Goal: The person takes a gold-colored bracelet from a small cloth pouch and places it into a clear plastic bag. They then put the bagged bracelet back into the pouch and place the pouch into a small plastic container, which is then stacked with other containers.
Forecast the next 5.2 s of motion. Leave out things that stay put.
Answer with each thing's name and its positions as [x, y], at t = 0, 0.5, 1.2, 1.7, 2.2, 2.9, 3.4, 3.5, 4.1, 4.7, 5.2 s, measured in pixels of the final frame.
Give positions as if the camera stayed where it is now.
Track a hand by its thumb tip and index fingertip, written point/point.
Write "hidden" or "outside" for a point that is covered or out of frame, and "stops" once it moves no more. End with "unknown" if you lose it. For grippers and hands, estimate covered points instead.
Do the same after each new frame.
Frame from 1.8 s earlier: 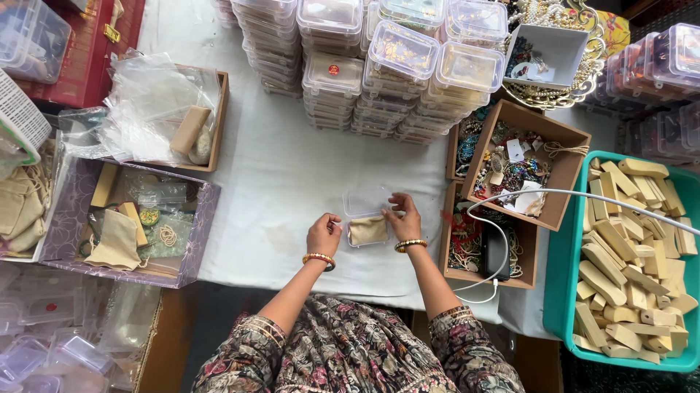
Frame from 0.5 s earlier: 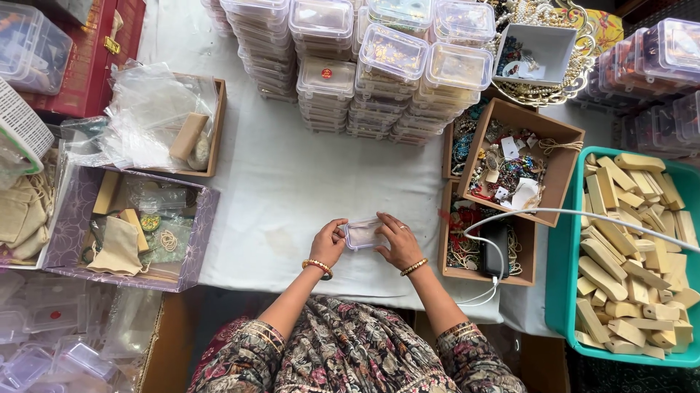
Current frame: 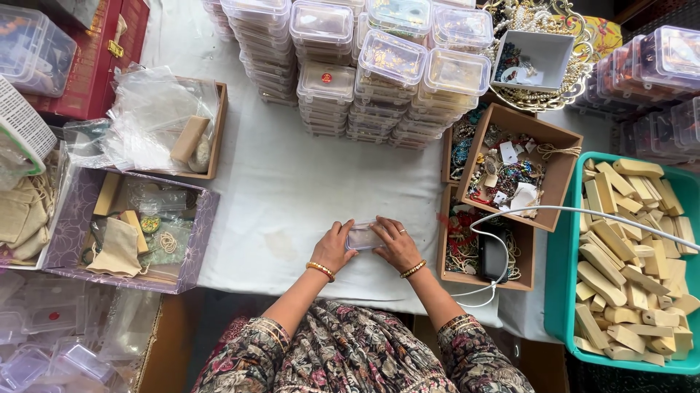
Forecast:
small clear lidded container holding a pouch: [364, 237] [364, 237] [351, 226] [311, 153] [327, 78] [326, 69] stops
left hand: [357, 255]/[351, 220] [355, 253]/[350, 222] [342, 229]/[334, 224] [298, 162]/[290, 154] [312, 97]/[296, 69] [330, 150]/[341, 130] [348, 301]/[351, 296] [355, 317]/[360, 312] [379, 366]/[385, 366] [340, 315]/[356, 313] [138, 234]/[118, 223]
right hand: [375, 252]/[371, 224] [372, 251]/[366, 227] [361, 244]/[362, 216] [329, 176]/[322, 147] [349, 138]/[355, 107] [385, 212]/[383, 200] [488, 174]/[493, 166] [482, 174]/[487, 166] [420, 211]/[416, 204] [380, 240]/[379, 220] [366, 259]/[375, 208]

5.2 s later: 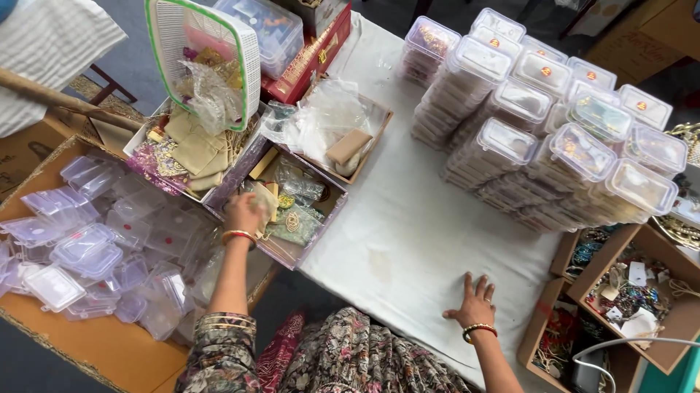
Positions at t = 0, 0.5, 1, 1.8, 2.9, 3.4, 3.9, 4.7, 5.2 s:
beige cloth drawstring pouch: hidden hidden hidden [376, 249] [396, 230] [396, 240] stops
gold-colored beaded bracelet strand: [682, 288] [682, 288] [682, 288] [682, 288] [684, 277] [457, 262] [432, 266] [410, 246] [395, 241]
left hand: [264, 209]/[253, 193] [233, 173]/[232, 172] [195, 156]/[188, 140] [381, 233]/[392, 229] [407, 251]/[413, 242] [450, 250]/[464, 249] [426, 266]/[431, 261] [400, 234]/[407, 228] [392, 223]/[402, 215]
right hand: [443, 315]/[469, 270] [444, 316]/[471, 269] [440, 314]/[469, 269] [494, 283]/[502, 273] [693, 290]/[692, 282] [485, 265]/[483, 260] [451, 275]/[450, 263] [411, 268]/[412, 252] [406, 264]/[398, 266]

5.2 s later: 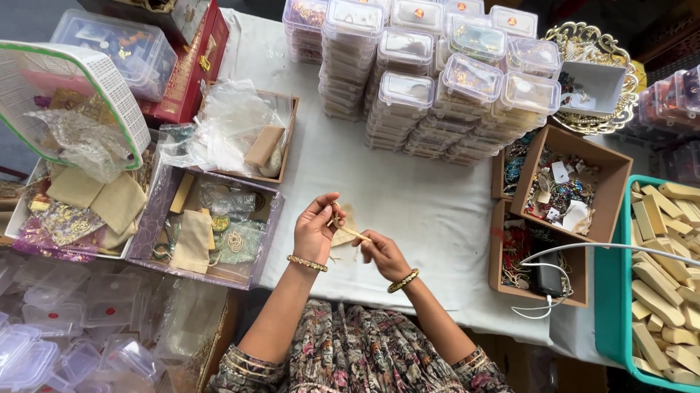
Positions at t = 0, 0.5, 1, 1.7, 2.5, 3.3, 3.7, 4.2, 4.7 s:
gold-colored beaded bracelet strand: [343, 225] [376, 235] [361, 235] [367, 245] [367, 245] [367, 244] [365, 244] [370, 247] [367, 241]
left hand: [331, 208]/[338, 198] [376, 241]/[381, 246] [355, 228]/[361, 227] [372, 241]/[374, 246] [360, 240]/[361, 231] [357, 255]/[365, 244] [362, 249]/[361, 245] [371, 263]/[367, 228] [296, 227]/[300, 210]
right hand: [361, 243]/[354, 247] [385, 231]/[383, 225] [376, 240]/[375, 234] [378, 229]/[360, 228] [382, 237]/[366, 234] [385, 232]/[364, 231] [381, 231]/[359, 232] [379, 231]/[362, 231] [377, 233]/[368, 229]

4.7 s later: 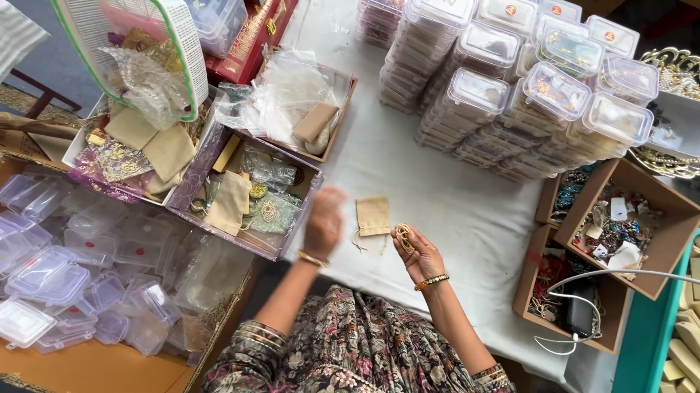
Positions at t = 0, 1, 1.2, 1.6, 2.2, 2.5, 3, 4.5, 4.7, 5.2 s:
gold-colored beaded bracelet strand: [404, 238] [412, 250] [415, 253] [413, 253] [415, 256] [415, 254] [418, 256] [431, 262] [428, 258] [423, 246]
small clear plastic bag: hidden hidden hidden hidden hidden hidden [298, 65] [411, 202] [407, 202] [411, 213]
left hand: [335, 209]/[343, 192] [291, 111]/[291, 97] [297, 107]/[294, 93] [289, 105]/[276, 84] [300, 107]/[300, 92] [301, 99]/[295, 84] [301, 97]/[298, 81] [406, 229]/[416, 221] [407, 226]/[407, 224] [410, 235]/[410, 233]
right hand: [412, 232]/[403, 225] [419, 242]/[411, 238] [422, 246]/[415, 241] [420, 245]/[414, 240] [422, 249]/[416, 243] [422, 248]/[415, 243] [425, 250]/[418, 245] [439, 253]/[431, 249] [436, 251]/[428, 246] [430, 241]/[423, 235]

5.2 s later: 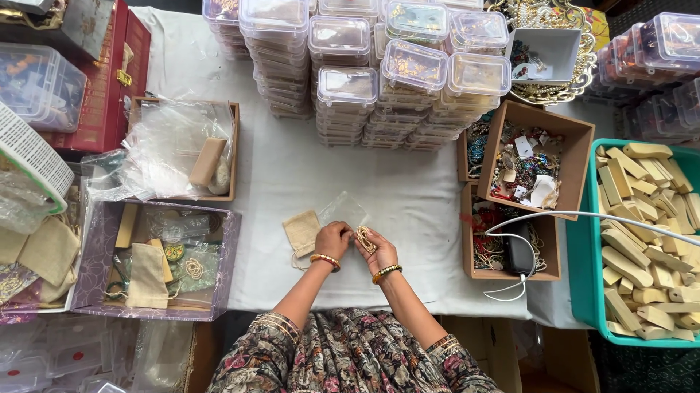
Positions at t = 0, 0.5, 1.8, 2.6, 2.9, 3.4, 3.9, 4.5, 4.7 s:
gold-colored beaded bracelet strand: [365, 239] [370, 242] [363, 238] [364, 231] [364, 231] [384, 225] [369, 232] [369, 234] [367, 246]
small clear plastic bag: [343, 212] [346, 213] [347, 216] [354, 215] [354, 216] [374, 221] [366, 223] stops
left hand: [350, 232]/[349, 231] [354, 237]/[353, 233] [352, 237]/[353, 230] [356, 234]/[357, 226] [359, 236]/[358, 227] [361, 232]/[352, 205] [355, 218]/[357, 218] [360, 226]/[360, 227] [356, 227]/[351, 210]
right hand: [370, 232]/[363, 228] [375, 237]/[372, 231] [364, 242]/[365, 230] [372, 237]/[374, 225] [373, 234]/[387, 219] [389, 219]/[389, 210] [378, 231]/[382, 213] [382, 230]/[384, 215] [383, 231]/[391, 214]

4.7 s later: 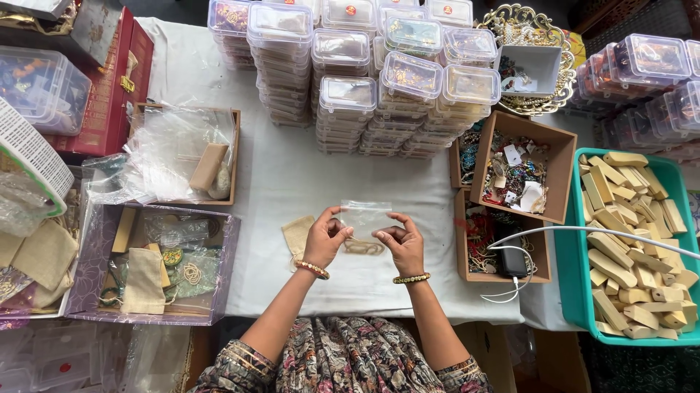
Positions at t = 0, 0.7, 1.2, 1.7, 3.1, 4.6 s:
gold-colored beaded bracelet strand: [363, 247] [359, 249] [358, 263] [351, 257] [359, 251] [356, 251]
small clear plastic bag: [365, 227] [360, 243] [358, 254] [352, 255] [359, 246] [359, 244]
left hand: [352, 228]/[347, 211] [353, 249]/[350, 241] [351, 262]/[343, 239] [344, 250]/[349, 243] [365, 250]/[359, 247] [355, 241]/[354, 244]
right hand: [378, 232]/[386, 216] [369, 251]/[373, 242] [362, 259]/[366, 242] [361, 256]/[356, 249] [370, 246]/[372, 245] [370, 242]/[371, 238]

